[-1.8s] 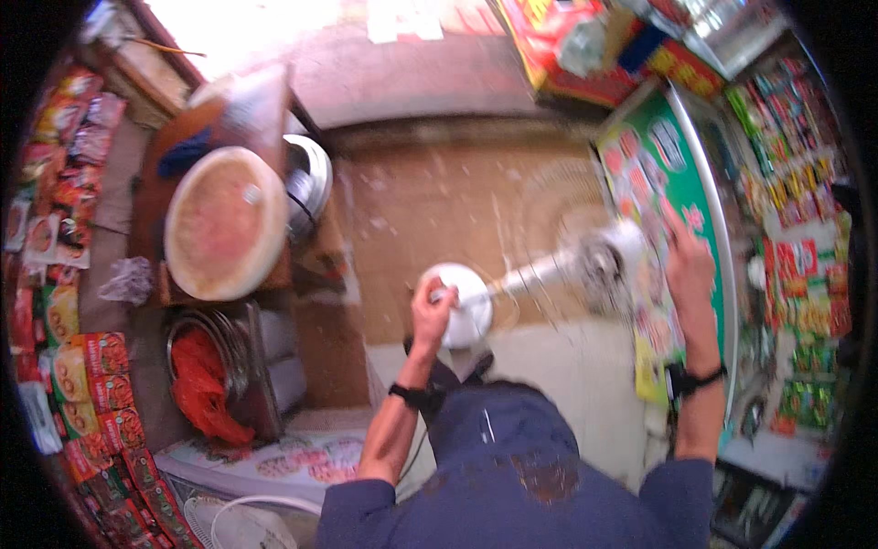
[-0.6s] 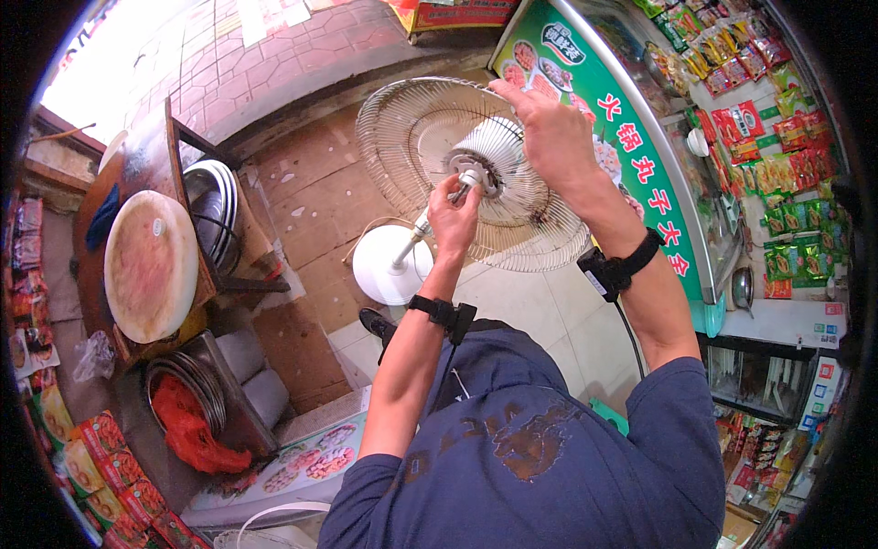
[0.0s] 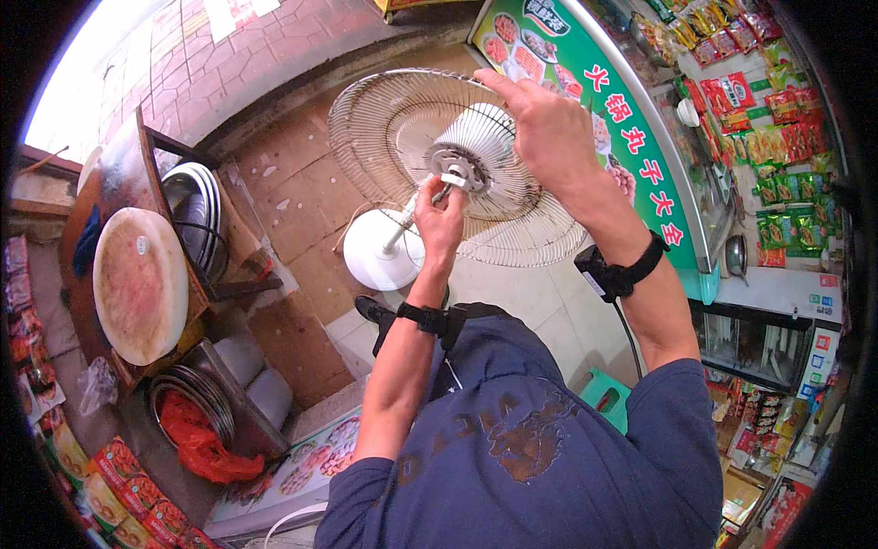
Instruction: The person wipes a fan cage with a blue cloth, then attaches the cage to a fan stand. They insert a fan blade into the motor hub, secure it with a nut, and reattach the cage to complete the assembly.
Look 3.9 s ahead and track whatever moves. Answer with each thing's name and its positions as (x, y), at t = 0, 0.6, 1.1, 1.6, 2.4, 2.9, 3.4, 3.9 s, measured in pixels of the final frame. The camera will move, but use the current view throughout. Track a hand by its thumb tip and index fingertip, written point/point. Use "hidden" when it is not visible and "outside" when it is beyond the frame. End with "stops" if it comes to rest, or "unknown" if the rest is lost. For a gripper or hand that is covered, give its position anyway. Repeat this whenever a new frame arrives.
white pedestal fan: (469, 140) (472, 135) (471, 132) (469, 129) (464, 128) (463, 125) (452, 125) (415, 172)
wire rear fan cage: (457, 167) (452, 161) (450, 161) (448, 159) (445, 161) (439, 159) (423, 165) (363, 208)
left hand: (457, 187)/(443, 175) (468, 183)/(447, 169) (464, 179)/(443, 168) (471, 181)/(450, 166) (472, 185)/(452, 169) (467, 194)/(453, 172) (467, 203)/(452, 184) (440, 235)/(420, 225)
right hand: (518, 105)/(485, 75) (520, 113)/(482, 76) (525, 117)/(487, 78) (524, 119)/(485, 80) (519, 115)/(480, 78) (511, 125)/(472, 80) (492, 150)/(451, 91) (439, 250)/(389, 182)

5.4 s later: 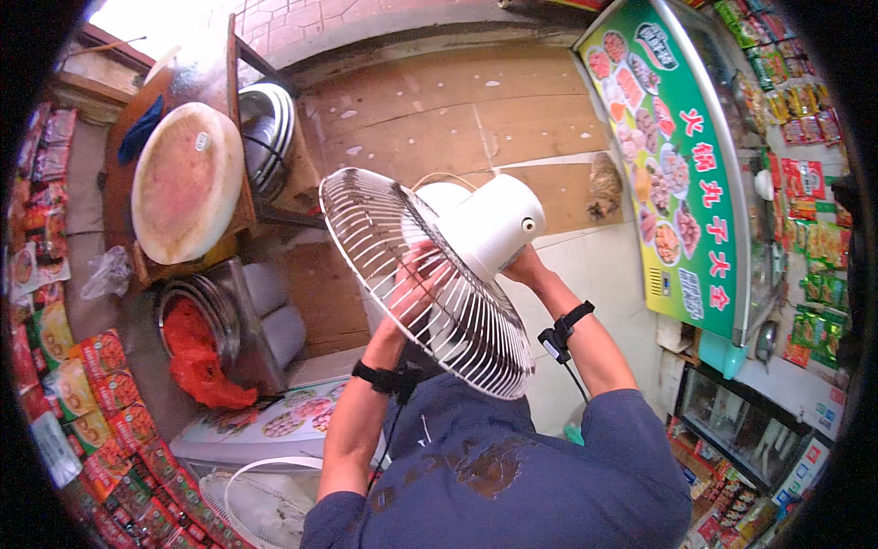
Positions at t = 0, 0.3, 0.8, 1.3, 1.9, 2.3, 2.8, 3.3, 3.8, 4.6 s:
white pedestal fan: (487, 233) (484, 220) (484, 185) (529, 214) (532, 171) (513, 179) (499, 206) (490, 211) (483, 209) (482, 209)
wire rear fan cage: (428, 281) (429, 270) (462, 264) (484, 267) (519, 200) (541, 139) (534, 174) (523, 166) (503, 167) (489, 167)
left hand: (447, 265)/(432, 241) (455, 252)/(437, 231) (485, 251)/(461, 236) (506, 260)/(485, 238) (498, 266)/(479, 244) (483, 244)/(495, 253) (486, 237)/(489, 244) (499, 256)/(501, 260) (502, 252)/(479, 247) (498, 258)/(477, 255)
right hand: (480, 259)/(482, 230) (470, 231)/(472, 205) (479, 203)/(470, 181) (533, 266)/(528, 234) (495, 267)/(499, 233) (479, 257)/(478, 235) (489, 250)/(497, 230) (486, 249)/(492, 229) (483, 249)/(489, 230) (481, 251)/(484, 231)

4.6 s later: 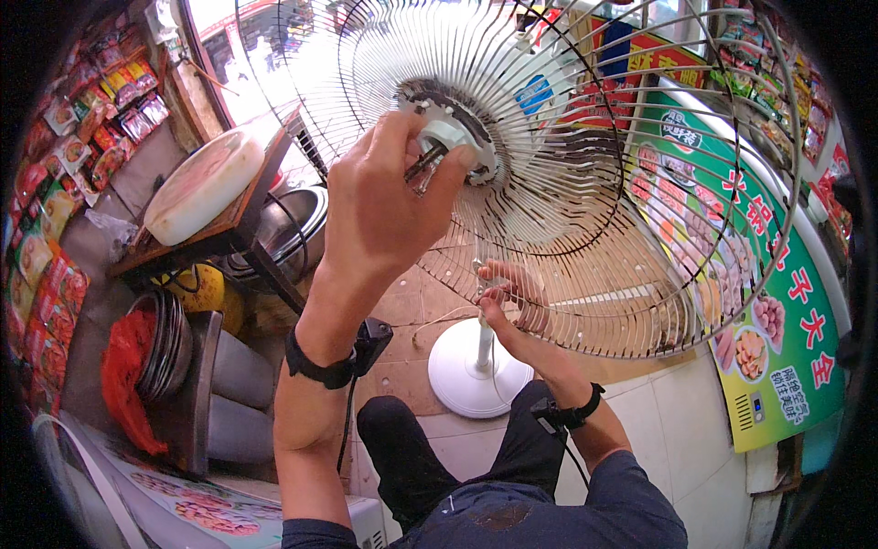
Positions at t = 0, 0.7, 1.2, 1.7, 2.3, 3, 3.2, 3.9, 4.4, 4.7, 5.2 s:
left hand: (465, 157)/(423, 134) (457, 171)/(443, 140) (454, 175)/(433, 135) (457, 166)/(430, 129) (457, 170)/(435, 127) (453, 172)/(428, 129) (449, 175)/(441, 134) (434, 147)/(422, 144) (442, 137)/(429, 136) (448, 143)/(437, 139) (458, 144)/(424, 139)

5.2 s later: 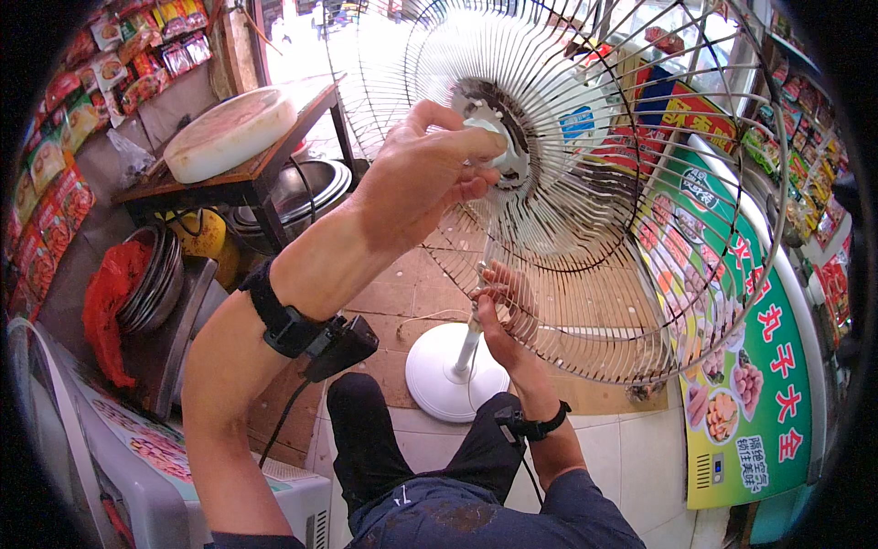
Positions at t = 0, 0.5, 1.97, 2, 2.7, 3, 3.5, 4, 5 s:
white pedestal fan: (491, 226) (488, 223) (490, 226) (489, 226) (487, 226) (490, 223) (528, 244) (581, 265) (501, 205)
wire rear fan cage: (510, 143) (508, 139) (507, 144) (506, 143) (508, 143) (508, 144) (549, 165) (567, 259) (490, 249)
white plastic lock nut: (486, 140) (479, 139) (484, 141) (484, 140) (477, 137) (476, 137) (516, 156) (511, 181) hidden
left hand: (502, 139)/(470, 129) (492, 143)/(458, 141) (505, 145)/(468, 131) (504, 150)/(466, 132) (469, 171)/(486, 133) (463, 170)/(490, 143) (496, 187)/(512, 172) (463, 247)/(496, 200) (253, 95)/(255, 95)
right hand: (481, 296)/(493, 265) (483, 296)/(491, 266) (483, 297)/(490, 261) (484, 296)/(491, 261) (484, 299)/(492, 265) (485, 299)/(494, 264) (503, 307)/(513, 278) (467, 362)/(460, 356) (438, 246)/(478, 243)

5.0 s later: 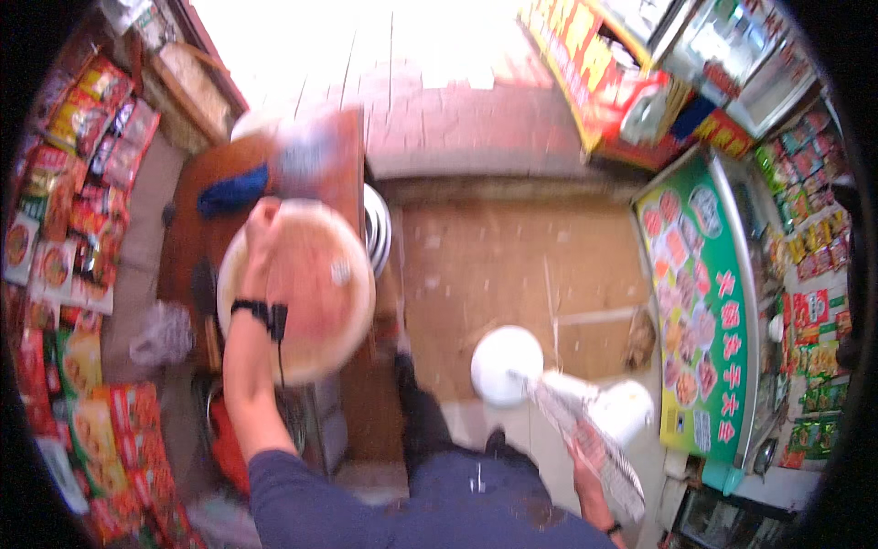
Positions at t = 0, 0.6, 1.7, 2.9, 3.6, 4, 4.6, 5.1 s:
white pedestal fan: (590, 402) (605, 408) (608, 420) (601, 451) (586, 453) (588, 454) stops
wire rear fan cage: (587, 446) (608, 448) (585, 452) (595, 457) (595, 452) (594, 456) (596, 448) (597, 448)
blue cloth: (233, 191) (234, 198) (469, 399) (553, 445) (588, 456) (550, 460) (595, 444) (572, 435)
left hand: (279, 211)/(278, 205) (241, 206)/(241, 194) (446, 361)/(447, 353) (585, 429)/(583, 416) (593, 439)/(594, 424) (607, 434)/(594, 422) (589, 423)/(601, 413) (567, 408)/(584, 407)
right hand: (566, 443)/(577, 425) (606, 443)/(610, 441) (553, 465)/(568, 436) (631, 489)/(638, 452) (627, 487)/(643, 442) (625, 491)/(638, 445) (632, 483)/(648, 436) (635, 487)/(649, 439)

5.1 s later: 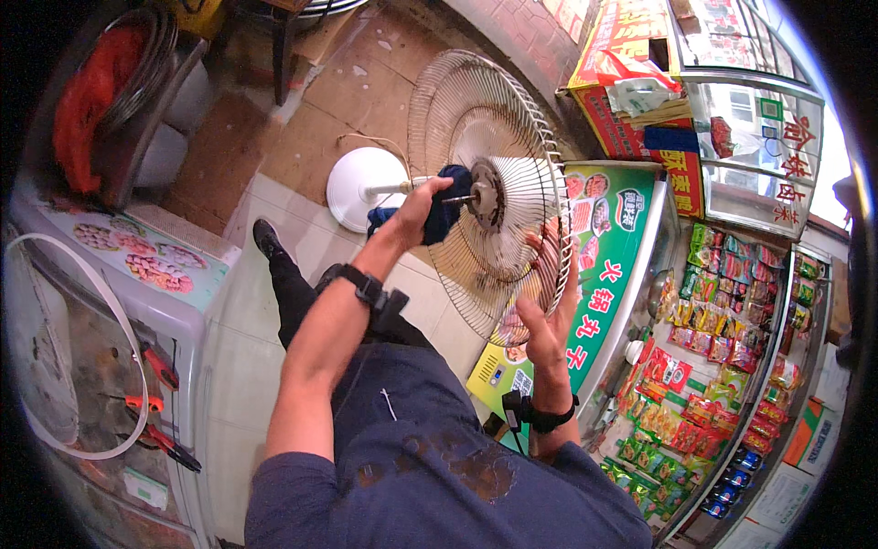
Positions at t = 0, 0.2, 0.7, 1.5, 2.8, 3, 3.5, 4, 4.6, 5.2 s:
blue cloth: (439, 206) (457, 183) (443, 226) (418, 237) (384, 231) (372, 224) (404, 200) (457, 235) (432, 235) (447, 242)
left hand: (447, 177)/(465, 192) (471, 175)/(478, 183) (448, 188)/(471, 194) (486, 231)/(482, 220) (440, 221)/(431, 198) (451, 220)/(451, 186) (445, 195)/(445, 170) (518, 233)/(523, 189) (504, 273)/(524, 242) (516, 264)/(526, 224)
right hand: (521, 297)/(561, 229) (522, 300)/(562, 232) (519, 293)/(564, 228) (522, 277)/(570, 215) (522, 284)/(564, 219) (519, 285)/(559, 219) (507, 291)/(546, 223) (517, 285)/(553, 220) (524, 274)/(566, 210) (512, 274)/(553, 212)

